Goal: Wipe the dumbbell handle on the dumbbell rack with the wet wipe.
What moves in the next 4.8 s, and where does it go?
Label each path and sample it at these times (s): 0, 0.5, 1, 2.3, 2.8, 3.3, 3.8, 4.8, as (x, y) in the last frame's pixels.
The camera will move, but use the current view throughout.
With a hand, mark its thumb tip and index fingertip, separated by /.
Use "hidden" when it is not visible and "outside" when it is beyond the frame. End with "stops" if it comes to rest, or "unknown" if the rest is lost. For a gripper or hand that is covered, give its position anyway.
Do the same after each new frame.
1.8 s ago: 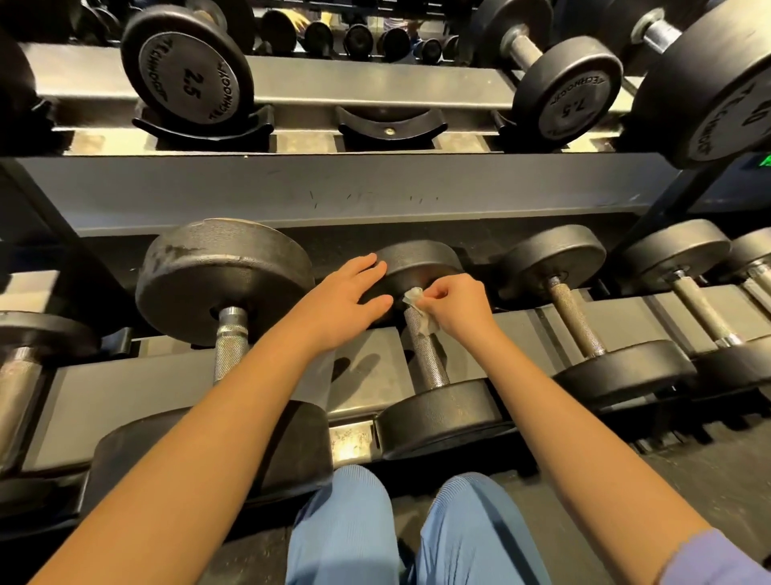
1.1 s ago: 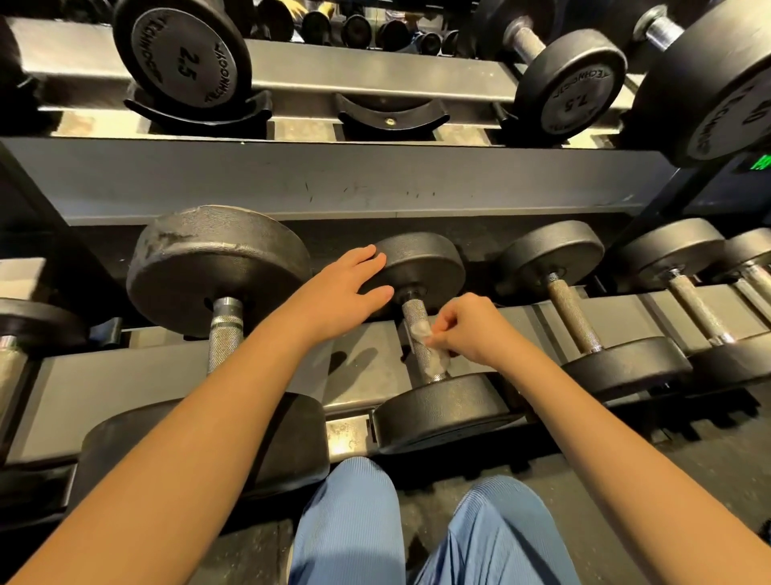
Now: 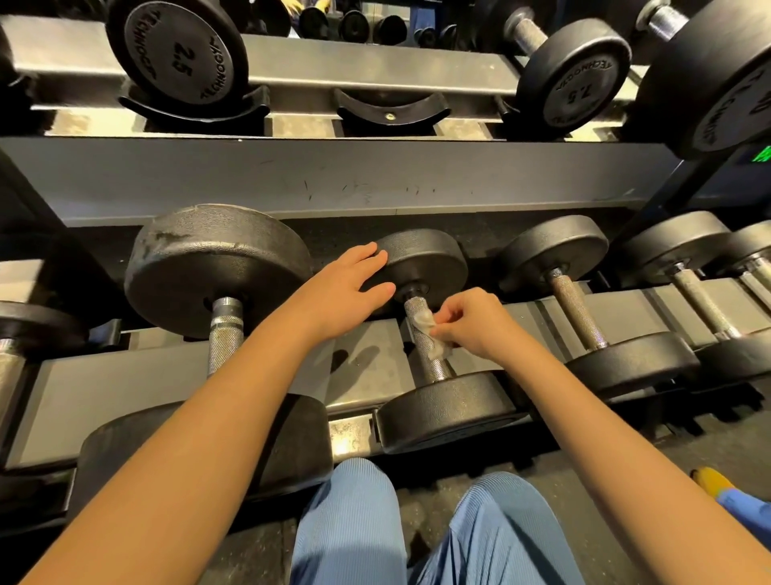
white wet wipe: (426, 329) (424, 324) (424, 329) (416, 334) (433, 347) (408, 315) (435, 334) (439, 341)
left hand: (393, 281)/(389, 243) (393, 284)/(388, 242) (394, 303)/(385, 253) (420, 341)/(405, 354) (430, 355)/(420, 362) (410, 312)/(404, 324) (440, 333)/(432, 343) (412, 250)/(402, 227)
right hand: (429, 330)/(434, 334) (426, 323)/(434, 328) (426, 325)/(432, 334) (461, 323)/(452, 351) (460, 322)/(454, 353) (461, 324)/(454, 353) (455, 328)/(449, 347) (436, 340)/(448, 343)

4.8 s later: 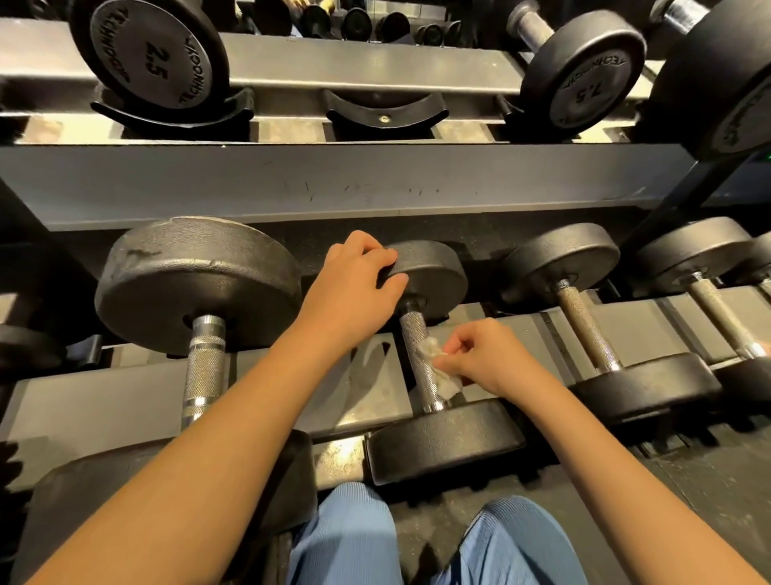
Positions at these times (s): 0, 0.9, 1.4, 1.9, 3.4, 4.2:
white wet wipe: (436, 361) (475, 336) (597, 323) (576, 294) (572, 299) (591, 313)
left hand: (406, 265)/(396, 239) (414, 281)/(407, 250) (546, 303)/(545, 266) (550, 295)/(553, 246) stops
right hand: (432, 359)/(445, 364) (475, 335)/(478, 338) (612, 321)/(614, 330) (578, 288)/(585, 291) (565, 292)/(580, 302) (586, 317)/(603, 322)

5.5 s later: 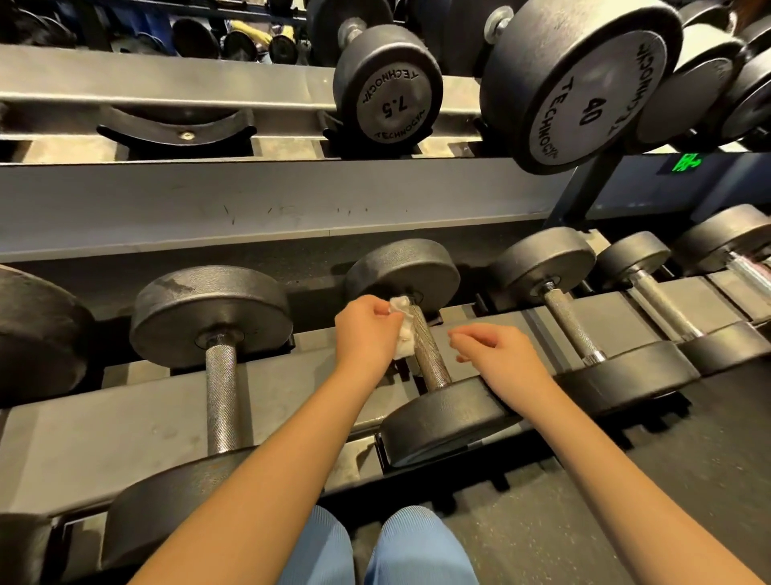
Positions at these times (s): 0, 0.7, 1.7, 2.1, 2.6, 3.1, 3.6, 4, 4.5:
white wet wipe: (402, 322) (408, 309) (430, 352) (443, 355) (439, 353) (419, 316) (425, 354) (458, 204) outside
left hand: (395, 306)/(399, 307) (406, 301)/(408, 308) (430, 343)/(424, 353) (444, 339)/(445, 347) (397, 287)/(398, 253) (399, 278)/(400, 246) (401, 295)/(397, 255) (377, 180)/(366, 156) (334, 0)/(319, 2)
right hand: (452, 332)/(440, 332) (466, 339)/(465, 365) (467, 343)/(463, 367) (451, 344)/(446, 354) (440, 351)/(445, 350) (417, 308)/(418, 305) (421, 351)/(430, 353) (455, 198)/(456, 195) outside

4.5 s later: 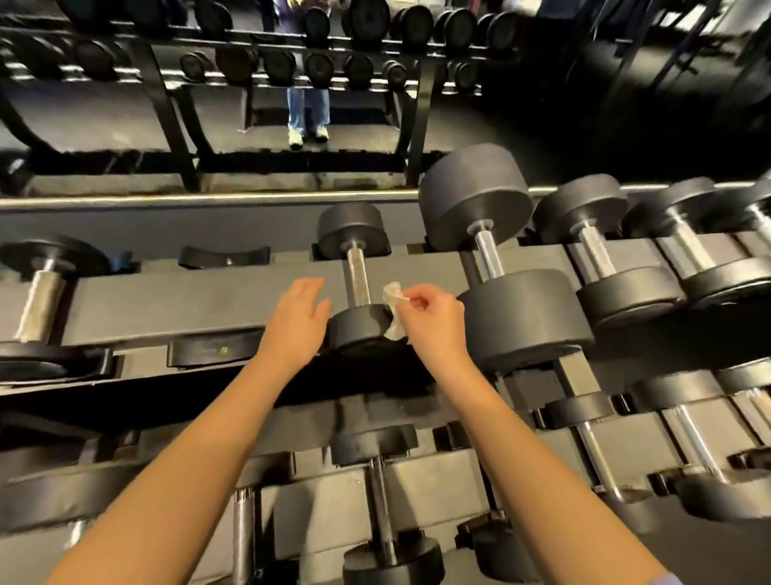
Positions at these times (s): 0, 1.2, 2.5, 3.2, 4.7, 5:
white wet wipe: (394, 308) (363, 274) (361, 291) (342, 267) (364, 296) (373, 285)
left hand: (325, 301)/(318, 278) (339, 242)/(341, 212) (330, 242)/(340, 210) (340, 252)/(343, 259) (358, 293)/(355, 297) (368, 280)/(363, 291)
right hand: (394, 285)/(396, 299) (367, 272)/(367, 275) (366, 289)/(366, 292) (374, 282)/(378, 273) (391, 288)/(386, 289) (411, 287)/(413, 282)

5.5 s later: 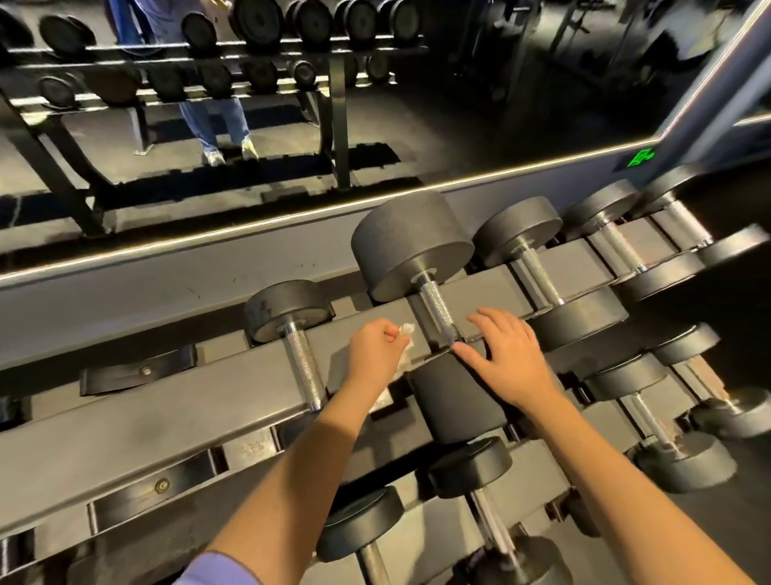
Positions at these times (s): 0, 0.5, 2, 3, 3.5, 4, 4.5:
white wet wipe: (405, 340) (431, 293) (444, 338) (454, 318) (446, 307) (435, 289) (440, 309)
left hand: (405, 333)/(400, 337) (427, 282)/(426, 292) (445, 322)/(441, 327) (416, 262)/(407, 233) stops
right hand: (452, 339)/(466, 314) (466, 326)/(465, 312) (477, 320)/(471, 317) (457, 312)/(454, 315) (444, 305)/(449, 306) (434, 290)/(444, 291) (442, 304)/(449, 304)

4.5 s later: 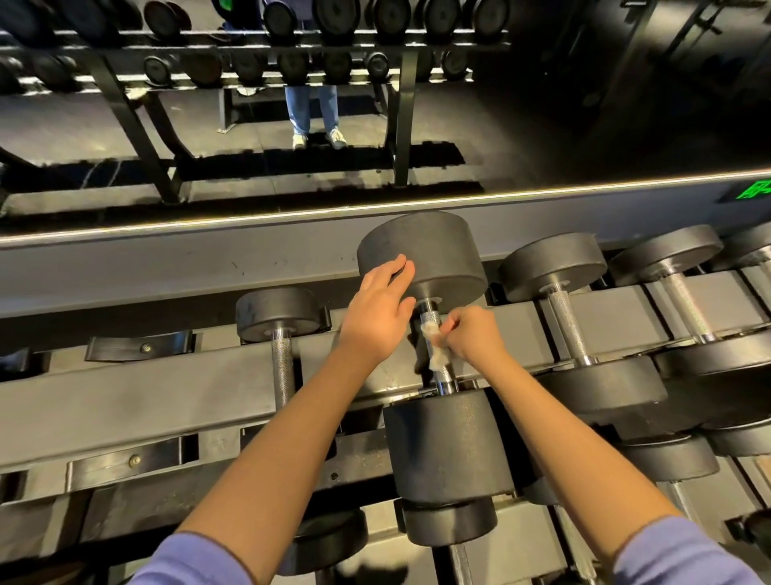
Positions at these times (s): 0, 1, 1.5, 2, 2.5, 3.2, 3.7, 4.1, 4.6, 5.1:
white wet wipe: (435, 344) (435, 321) (455, 344) (426, 328) (439, 356) (433, 340) (452, 344) (452, 348) (431, 454) outside
left hand: (409, 293)/(407, 255) (409, 300)/(407, 257) (423, 331)/(425, 320) (421, 314)/(419, 313) (436, 343)/(435, 349) (430, 325)/(426, 328) (452, 333)/(434, 335) (451, 334)/(448, 342) (428, 432)/(426, 437) outside
right hand: (440, 337)/(444, 341) (435, 315)/(439, 320) (456, 339)/(454, 336) (484, 351)/(484, 337) (486, 350)/(476, 350) (484, 358)/(481, 352) (485, 359)/(485, 354) (495, 382)/(502, 362) (511, 475)/(529, 444) outside

